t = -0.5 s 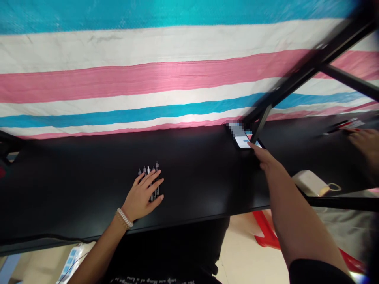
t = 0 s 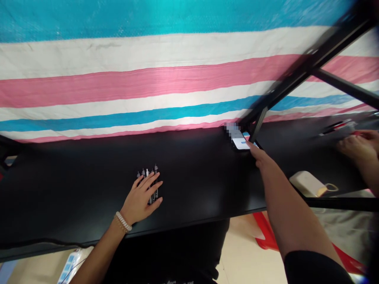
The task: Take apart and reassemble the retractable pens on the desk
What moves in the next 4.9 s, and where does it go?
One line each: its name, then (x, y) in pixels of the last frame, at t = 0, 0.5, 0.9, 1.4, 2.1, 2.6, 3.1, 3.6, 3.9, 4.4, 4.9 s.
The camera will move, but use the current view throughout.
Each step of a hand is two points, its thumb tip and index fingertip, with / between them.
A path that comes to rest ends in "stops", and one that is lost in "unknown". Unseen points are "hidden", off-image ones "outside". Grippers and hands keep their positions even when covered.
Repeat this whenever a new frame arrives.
smartphone: (237, 137) (238, 137) (239, 138) (236, 146) stops
right hand: (243, 140)/(245, 139) (239, 145)/(252, 141) (233, 149)/(247, 141) (226, 155)/(245, 147) (249, 144)/(239, 140) (248, 146)/(238, 143) (246, 147)/(237, 143) (247, 146)/(239, 141) (246, 146)/(238, 141) (244, 146)/(240, 139) (244, 148)/(237, 142)

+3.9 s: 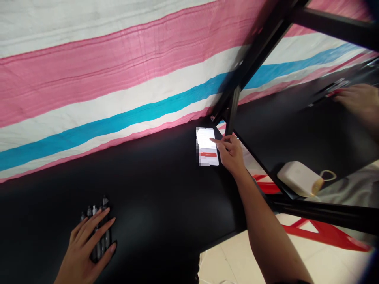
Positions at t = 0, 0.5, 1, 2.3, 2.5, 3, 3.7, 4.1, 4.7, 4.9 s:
smartphone: (207, 147) (207, 147) (207, 147) (206, 144) (209, 139) (210, 136) (210, 132) stops
dark grey retractable pen: (107, 222) (107, 222) (107, 222) (107, 222) (107, 222) (107, 222) (107, 222) (106, 218) (117, 213) (118, 211)
left hand: (110, 239)/(115, 220) (109, 239)/(114, 220) (110, 239)/(115, 219) (113, 234)/(116, 216) (114, 233)/(117, 215) (114, 234)/(117, 215) (115, 236)/(114, 211) (114, 233)/(102, 211) (116, 236)/(110, 211) (115, 240)/(110, 213)
right hand: (218, 142)/(210, 137) (217, 142)/(212, 133) (217, 144)/(209, 138) (198, 156)/(226, 138) (206, 152)/(233, 132) unknown

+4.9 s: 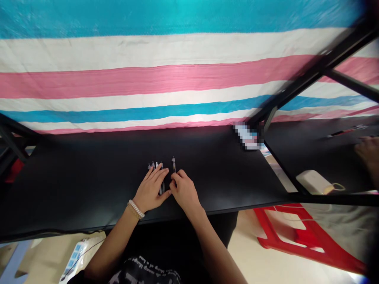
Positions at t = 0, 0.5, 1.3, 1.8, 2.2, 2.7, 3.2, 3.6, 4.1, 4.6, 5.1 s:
dark grey retractable pen: (175, 172) (157, 183) (152, 180) (151, 181) (154, 184) (156, 184) (145, 193) (151, 188) (195, 155) stops
left hand: (171, 190)/(171, 170) (154, 173)/(154, 168) (146, 171)/(144, 168) (142, 172)/(140, 168) (145, 174)/(143, 170) (147, 174)/(146, 171) (132, 173)/(138, 177) (132, 169)/(148, 169) (158, 188)/(159, 176) (159, 187)/(163, 180) (151, 177)/(152, 170)
right hand: (175, 181)/(171, 182) (167, 191)/(164, 189) (164, 190)/(163, 185) (166, 191)/(163, 190) (165, 194)/(166, 186) (168, 194)/(166, 191) (157, 206)/(155, 203) (162, 201)/(159, 197) (200, 165)/(201, 160) (164, 192)/(161, 189) (167, 198)/(165, 191)

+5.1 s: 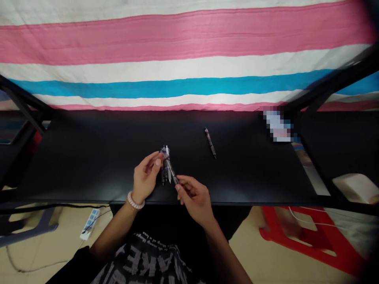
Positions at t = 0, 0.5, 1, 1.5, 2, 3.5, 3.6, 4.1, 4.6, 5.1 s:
dark grey retractable pen: (170, 168) (164, 172) (165, 170) (162, 170) (163, 172) (172, 168) (188, 158) (208, 151) stops
white retractable pen: (169, 163) (169, 163) (169, 163) (169, 163) (169, 163) (169, 163) (169, 163) (169, 163) (176, 162) (164, 176)
left hand: (161, 161)/(163, 153) (155, 156)/(157, 155) (153, 156)/(154, 154) (148, 155)/(149, 153) (154, 159)/(155, 157) (148, 155)/(161, 150) (154, 158)/(159, 149) (164, 168)/(167, 164) (164, 167)/(168, 168) (154, 160)/(157, 156)
right hand: (176, 184)/(174, 176) (176, 186)/(171, 179) (176, 182)/(174, 176) (176, 184)/(174, 178) (175, 184)/(173, 177) (181, 181)/(176, 182) (193, 170)/(191, 172) (177, 176)/(175, 172) (179, 180)/(175, 177) (176, 188)/(170, 186)

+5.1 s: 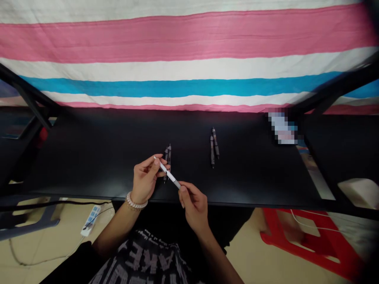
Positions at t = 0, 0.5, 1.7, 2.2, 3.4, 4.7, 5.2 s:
white retractable pen: (169, 174) (170, 171) (167, 170) (168, 171) (157, 179) (206, 157) (206, 157)
dark grey retractable pen: (169, 160) (169, 160) (169, 160) (169, 160) (169, 160) (177, 161) (168, 170)
left hand: (159, 158)/(161, 154) (157, 157)/(158, 156) (152, 155)/(153, 154) (153, 155)/(154, 154) (147, 157)/(152, 156) (167, 166)/(166, 156) (162, 158)/(161, 154)
right hand: (180, 186)/(174, 184) (183, 185)/(181, 176) (184, 187)/(180, 182) (182, 184)/(181, 176) (167, 195)/(163, 196) (179, 176)/(177, 170) (178, 185)/(172, 181)

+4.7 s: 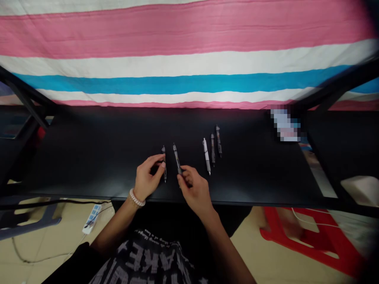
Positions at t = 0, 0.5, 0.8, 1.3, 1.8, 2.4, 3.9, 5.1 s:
dark grey retractable pen: (177, 160) (167, 171) (168, 171) (167, 168) (165, 167) (166, 170) (198, 159) (198, 159)
left hand: (166, 165)/(165, 155) (161, 158)/(161, 153) (161, 157)/(160, 155) (158, 156)/(157, 155) (153, 154)/(153, 152) (156, 157)/(156, 155) (172, 159)/(170, 150) (159, 156)/(154, 149)
right hand: (179, 176)/(177, 170) (178, 185)/(172, 181) (182, 188)/(178, 181) (180, 182)/(179, 176) (182, 183)/(179, 179) (179, 181)/(177, 177) (186, 181)/(191, 172) (173, 180)/(172, 173)

